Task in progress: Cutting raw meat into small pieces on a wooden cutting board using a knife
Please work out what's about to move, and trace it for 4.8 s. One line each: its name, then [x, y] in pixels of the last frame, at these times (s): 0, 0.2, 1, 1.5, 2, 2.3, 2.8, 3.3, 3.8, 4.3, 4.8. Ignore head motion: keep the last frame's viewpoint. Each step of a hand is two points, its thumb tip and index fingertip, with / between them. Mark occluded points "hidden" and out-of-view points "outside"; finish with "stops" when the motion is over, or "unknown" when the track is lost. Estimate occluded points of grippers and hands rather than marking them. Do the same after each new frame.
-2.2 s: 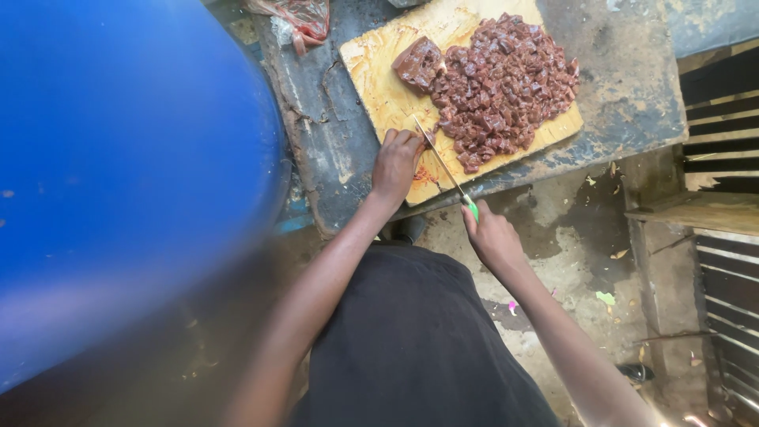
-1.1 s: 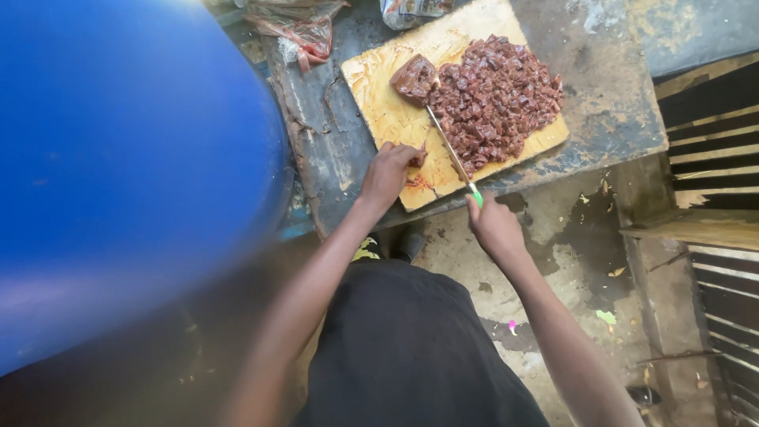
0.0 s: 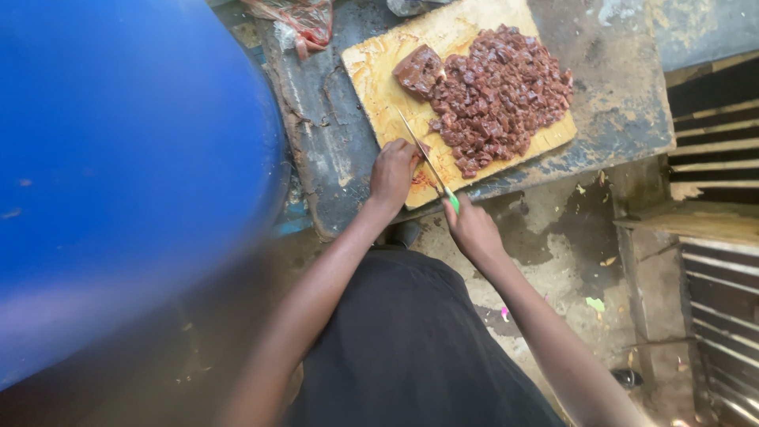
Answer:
green-handled knife: [432, 167] [432, 169] [447, 156] [434, 170] [428, 170] [421, 152] [422, 154] [429, 153] [441, 164] [429, 148] [440, 153]
small strip of raw meat: [421, 151] [418, 146] [423, 161] [416, 160] [416, 158] [415, 156] [415, 142] [407, 137] [417, 131] [418, 132] [420, 158]
left hand: [416, 163]/[418, 160] [412, 154]/[411, 154] [422, 170]/[421, 164] [408, 165]/[415, 154] [415, 164]/[414, 160] [418, 164]/[415, 158] [416, 157]/[414, 154] [417, 160]/[410, 163] [416, 143]/[414, 140] [416, 149]/[413, 151] [415, 165]/[419, 159]
right hand: [441, 203]/[451, 212] [443, 207]/[456, 216] [459, 198]/[474, 205] [442, 210]/[446, 226] [436, 208]/[440, 225] [429, 192]/[436, 206] [431, 198]/[443, 202] [440, 195]/[454, 204] [449, 206]/[458, 218] [435, 191]/[448, 200] [447, 196]/[459, 202]

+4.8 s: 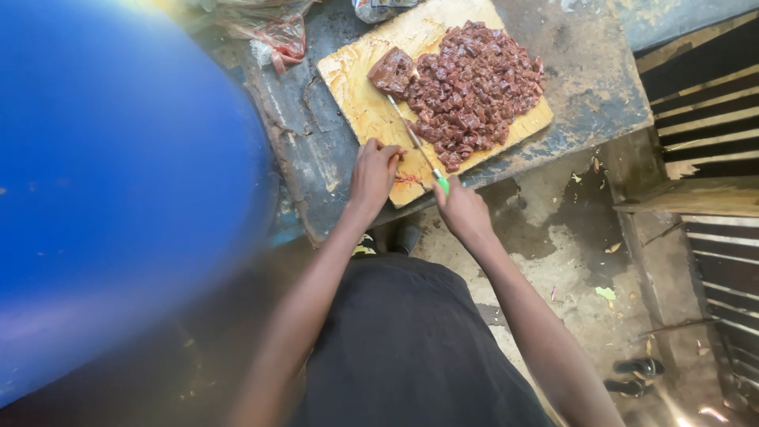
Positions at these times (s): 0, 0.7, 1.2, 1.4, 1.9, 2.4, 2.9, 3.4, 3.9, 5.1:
green-handled knife: [420, 147] [463, 151] [436, 155] [425, 155] [413, 141] [383, 116] [381, 114] [381, 113] [391, 128] [442, 170]
large chunk of raw meat: [393, 72] [393, 72] [397, 69] [397, 69] [384, 125] [381, 120] [384, 119] [385, 119] [385, 138] [368, 76]
small strip of raw meat: [401, 154] [430, 120] hidden hidden hidden hidden hidden hidden hidden hidden
medium piece of raw meat: hidden hidden hidden hidden hidden hidden hidden hidden [397, 114] [414, 133]
left hand: [396, 161]/[400, 155] [426, 126]/[429, 128] [406, 96]/[394, 64] [394, 71]/[398, 48] [382, 126]/[373, 114] [376, 126]/[365, 116] [380, 123]/[368, 123] [373, 124]/[368, 123] [374, 125]/[372, 122] [403, 152]/[410, 129]
right hand: [430, 188]/[444, 194] [459, 192]/[461, 210] [437, 197]/[440, 215] [431, 197]/[433, 217] [428, 182]/[427, 202] [397, 151]/[404, 161] [393, 157]/[405, 159] [383, 155]/[397, 161] [401, 179]/[414, 186] [452, 216]/[452, 227]

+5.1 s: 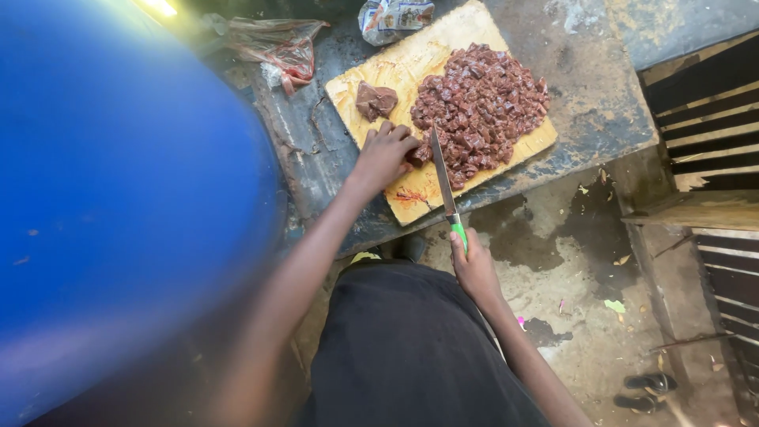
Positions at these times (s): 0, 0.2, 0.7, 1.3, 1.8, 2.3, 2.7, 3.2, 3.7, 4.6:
green-handled knife: [446, 190] [432, 193] [429, 180] [415, 163] [422, 172] [425, 172] [430, 183] [436, 189] [442, 187] [444, 187]
medium piece of raw meat: [419, 152] [403, 160] [408, 159] [407, 158] [410, 155] [410, 154] [409, 151] [396, 154] [390, 137] [386, 142]
left hand: [408, 171]/[414, 148] [398, 173]/[394, 164] [411, 166]/[408, 155] [403, 158]/[401, 153] [408, 159]/[405, 154] [408, 159]/[407, 155] [404, 155]/[402, 155] [391, 150]/[388, 152] [390, 134]/[388, 122] [406, 186]/[403, 169]
right hand: [456, 236]/[456, 246] [444, 235]/[448, 242] [439, 217]/[444, 223] [427, 208]/[438, 214] [430, 210]/[439, 217] [432, 213]/[443, 224] [446, 224]/[459, 229] [448, 233]/[464, 236] [452, 231]/[457, 241] [450, 230]/[458, 239]

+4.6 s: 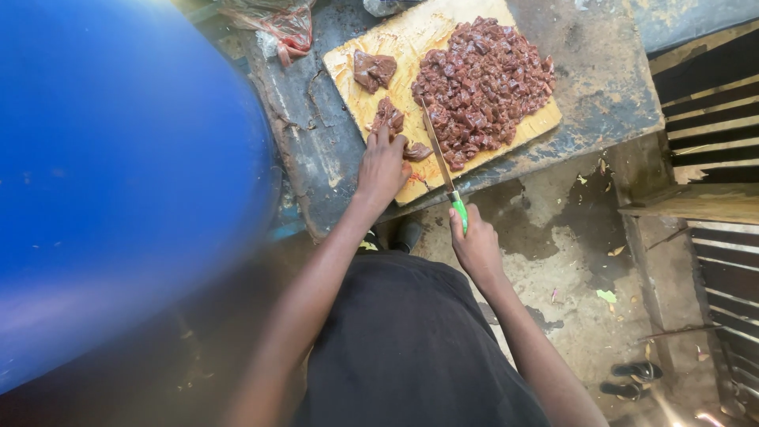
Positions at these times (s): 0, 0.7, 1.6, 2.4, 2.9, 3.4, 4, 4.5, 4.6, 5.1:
green-handled knife: [444, 167] [426, 152] [443, 165] [434, 181] [437, 171] [424, 173] [445, 172] [435, 168] [418, 162] [419, 165]
medium piece of raw meat: [388, 116] [388, 116] [388, 116] [388, 116] [388, 116] [388, 116] [388, 122] [391, 121] [390, 125] [398, 131]
left hand: [405, 166]/[403, 148] [415, 155]/[416, 155] [411, 166]/[406, 155] [410, 162]/[408, 159] [410, 170]/[410, 170] [411, 165]/[409, 166] [418, 148]/[411, 141] [394, 132]/[389, 122] [396, 139]/[392, 127] [390, 137]/[391, 135]
right hand: [448, 211]/[456, 221] [436, 192]/[447, 204] [449, 209]/[460, 220] [444, 226]/[456, 233] [447, 214]/[454, 224] [435, 219]/[446, 226] [447, 216]/[455, 228] [437, 210]/[445, 224] [423, 202]/[431, 215] [430, 211]/[445, 215]

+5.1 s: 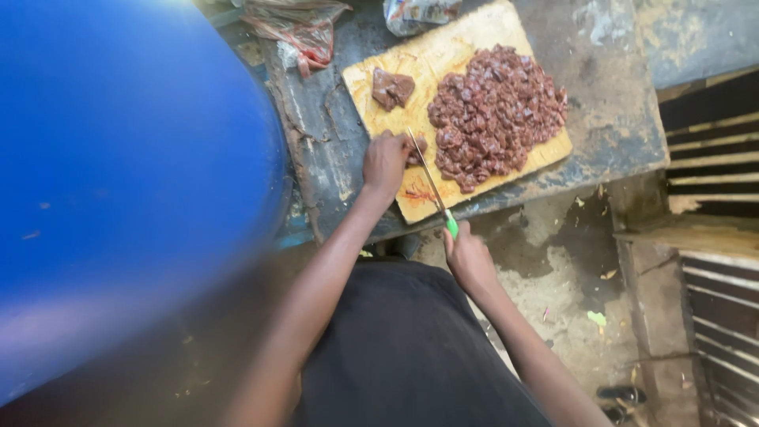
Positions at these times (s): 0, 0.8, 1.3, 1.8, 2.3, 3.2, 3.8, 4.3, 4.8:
green-handled knife: [434, 186] [427, 165] [445, 184] [435, 178] [422, 172] [422, 182] [431, 197] [437, 181] [438, 182]
medium piece of raw meat: [414, 149] [417, 177] [401, 157] [412, 155] [416, 154] [416, 161] [405, 160] [408, 157] [415, 143]
left hand: [406, 156]/[407, 154] [408, 183]/[404, 184] [410, 155]/[400, 157] [410, 169]/[407, 169] [406, 162]/[406, 160] [405, 170]/[405, 170] [366, 121]/[367, 118] [404, 164]/[403, 161] [406, 141]/[405, 140]
right hand: [443, 232]/[457, 237] [436, 214]/[452, 216] [454, 226]/[466, 234] [433, 222]/[441, 232] [430, 218]/[441, 227] [428, 224]/[442, 228] [439, 244]/[453, 249] [448, 222]/[459, 227] [445, 227]/[455, 230]

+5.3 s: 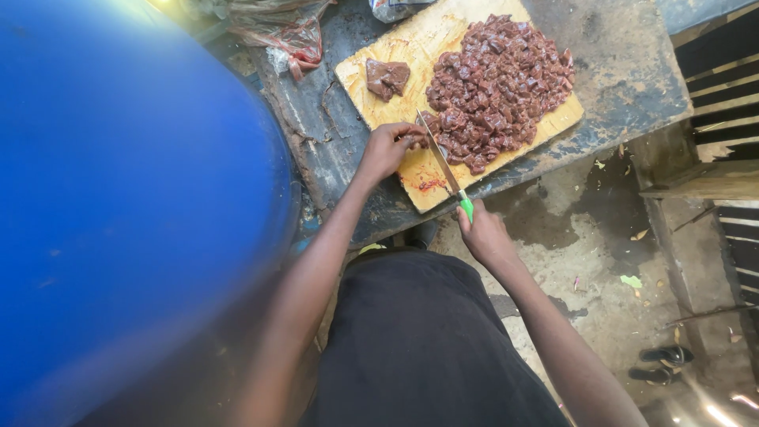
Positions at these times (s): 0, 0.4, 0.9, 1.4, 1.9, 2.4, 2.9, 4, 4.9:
green-handled knife: [445, 167] [451, 170] [459, 155] [439, 155] [441, 172] [441, 164] stops
left hand: [419, 140]/[426, 135] [383, 125]/[384, 103] [421, 147]/[423, 153] [418, 155]/[422, 142] [417, 148]/[421, 145] [413, 151]/[416, 151] [425, 164]/[414, 135] [422, 146]/[419, 142] [418, 138]/[413, 124]
right hand: [455, 211]/[465, 217] [461, 212]/[468, 220] [469, 201]/[468, 217] [456, 195]/[457, 213] [457, 214]/[463, 226] [453, 209]/[466, 214] [451, 204]/[456, 215] stops

